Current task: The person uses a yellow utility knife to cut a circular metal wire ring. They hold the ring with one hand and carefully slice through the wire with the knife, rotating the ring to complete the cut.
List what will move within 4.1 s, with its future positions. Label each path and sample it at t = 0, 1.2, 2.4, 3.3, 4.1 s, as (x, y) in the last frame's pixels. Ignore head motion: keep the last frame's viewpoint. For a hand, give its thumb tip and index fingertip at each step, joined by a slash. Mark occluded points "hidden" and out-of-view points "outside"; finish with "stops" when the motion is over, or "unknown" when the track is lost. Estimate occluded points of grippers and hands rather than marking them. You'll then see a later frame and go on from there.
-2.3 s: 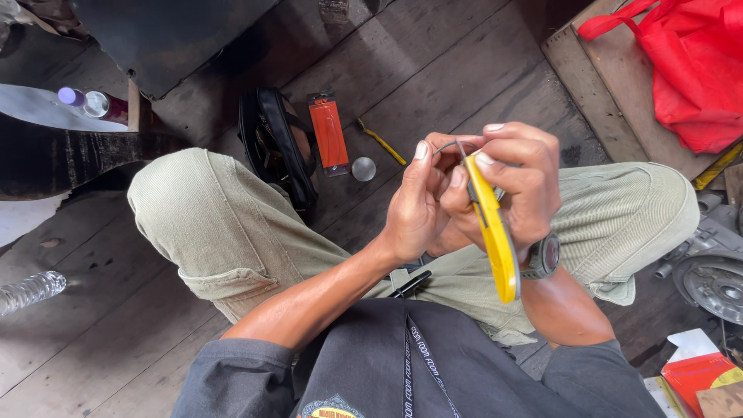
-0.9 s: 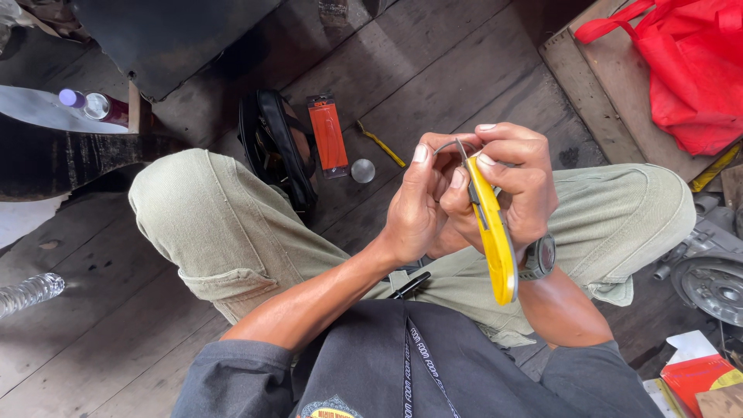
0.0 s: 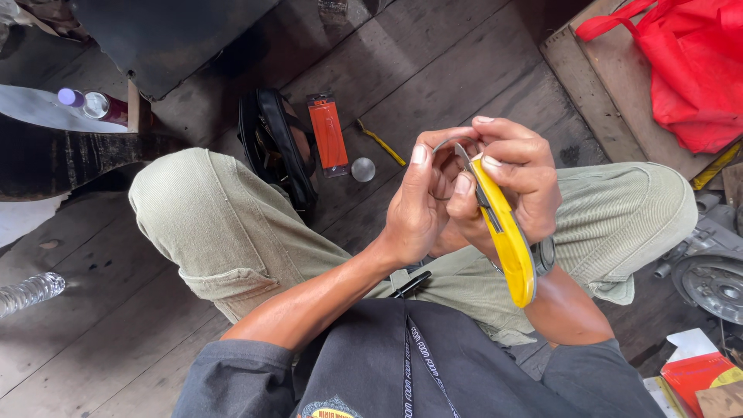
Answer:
yellow utility knife: (503, 229) (507, 225) (519, 219) (585, 198) (521, 234)
thin metal wire ring: (449, 153) (454, 156) (458, 160) (459, 154) (418, 151)
left hand: (423, 153)/(472, 129) (432, 158)/(472, 125) (428, 155)/(469, 125) (426, 138)/(474, 114) (375, 125)/(437, 113)
right hand: (459, 167)/(482, 160) (461, 163)/(483, 154) (471, 158)/(493, 152) (549, 145)/(574, 139) (461, 192)/(487, 183)

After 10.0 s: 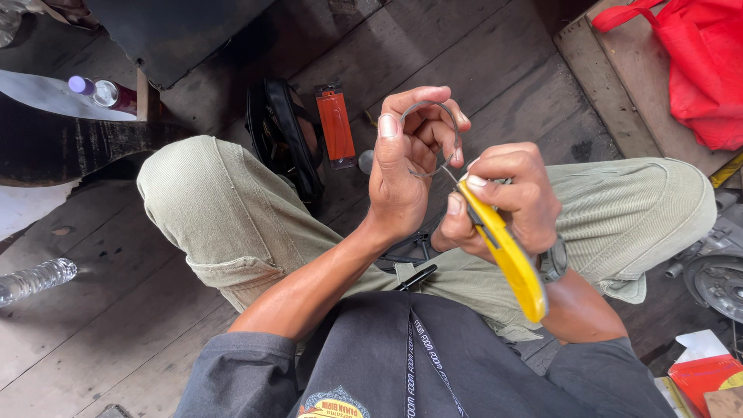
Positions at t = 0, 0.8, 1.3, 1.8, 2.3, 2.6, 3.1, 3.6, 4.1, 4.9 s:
yellow utility knife: (504, 244) (504, 243) (504, 244) (540, 230) (534, 225) (525, 233) (518, 237) (502, 242) (498, 245) (493, 251)
left hand: (384, 119)/(442, 88) (390, 121)/(442, 88) (390, 123)/(440, 86) (387, 122)/(434, 82) (382, 120)/(447, 100) (383, 120)/(444, 103) stops
right hand: (457, 190)/(470, 180) (456, 191)/(470, 182) (458, 190)/(470, 179) (483, 178)/(504, 171) (466, 184)/(483, 172) (461, 184)/(477, 176) (457, 186)/(472, 182) (458, 188)/(470, 181) (456, 192)/(465, 186) (452, 196)/(461, 192)

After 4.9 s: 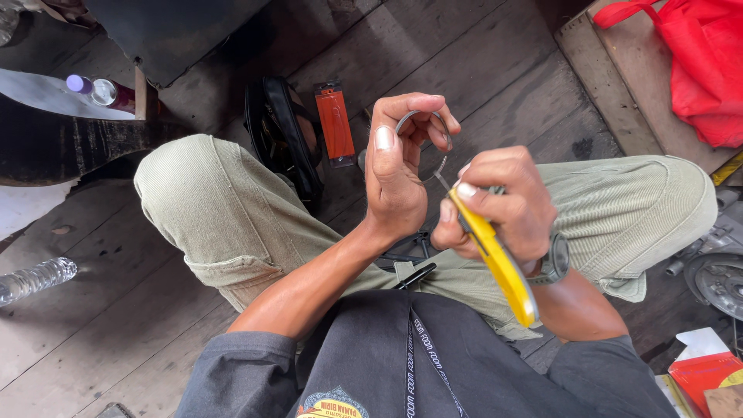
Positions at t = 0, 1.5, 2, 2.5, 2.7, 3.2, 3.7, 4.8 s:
yellow utility knife: (491, 250) (498, 246) (523, 236) (512, 236) stops
left hand: (382, 127)/(436, 101) (385, 140)/(425, 100) (385, 135)/(424, 89) (389, 135)/(427, 93) (390, 138)/(427, 93) (390, 136)/(426, 95) (388, 136)/(424, 94) (391, 142)/(425, 95)
right hand: (450, 195)/(459, 190) (453, 192)/(463, 187) (470, 184)/(485, 174) (460, 187)/(473, 177) stops

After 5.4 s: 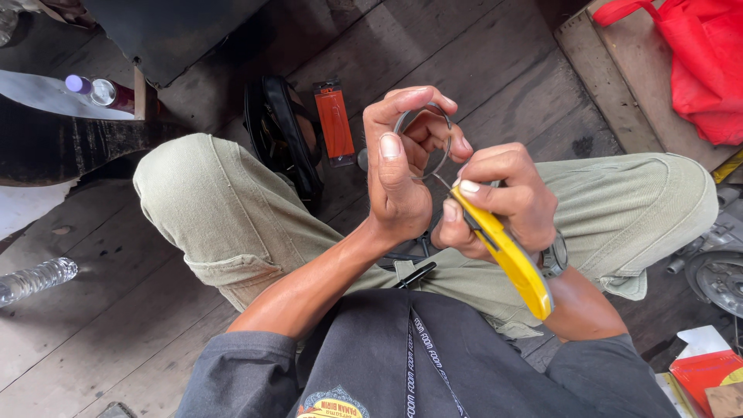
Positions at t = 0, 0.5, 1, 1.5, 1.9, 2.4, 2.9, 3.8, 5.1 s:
yellow utility knife: (502, 245) (552, 217) (558, 216) (563, 213) (578, 200) (557, 215) (543, 215) (522, 228) (500, 243)
thin metal wire ring: (423, 143) (463, 137) (454, 124) (454, 131) (440, 135) (436, 145) (427, 142) (414, 146) (408, 148)
left hand: (388, 137)/(423, 94) (469, 169)/(420, 76) (429, 126)/(442, 66) (428, 126)/(464, 68) (405, 98)/(468, 96) (401, 94)/(466, 112) (394, 89)/(460, 114) (376, 83)/(444, 120) (373, 92)/(437, 122)
right hand: (443, 198)/(458, 189) (496, 176)/(525, 163) (504, 174)/(533, 162) (507, 167)/(533, 158) (518, 160)/(540, 149) (489, 172)/(514, 162) (477, 167)/(500, 160) (463, 187)/(482, 178) (442, 198)/(460, 193)

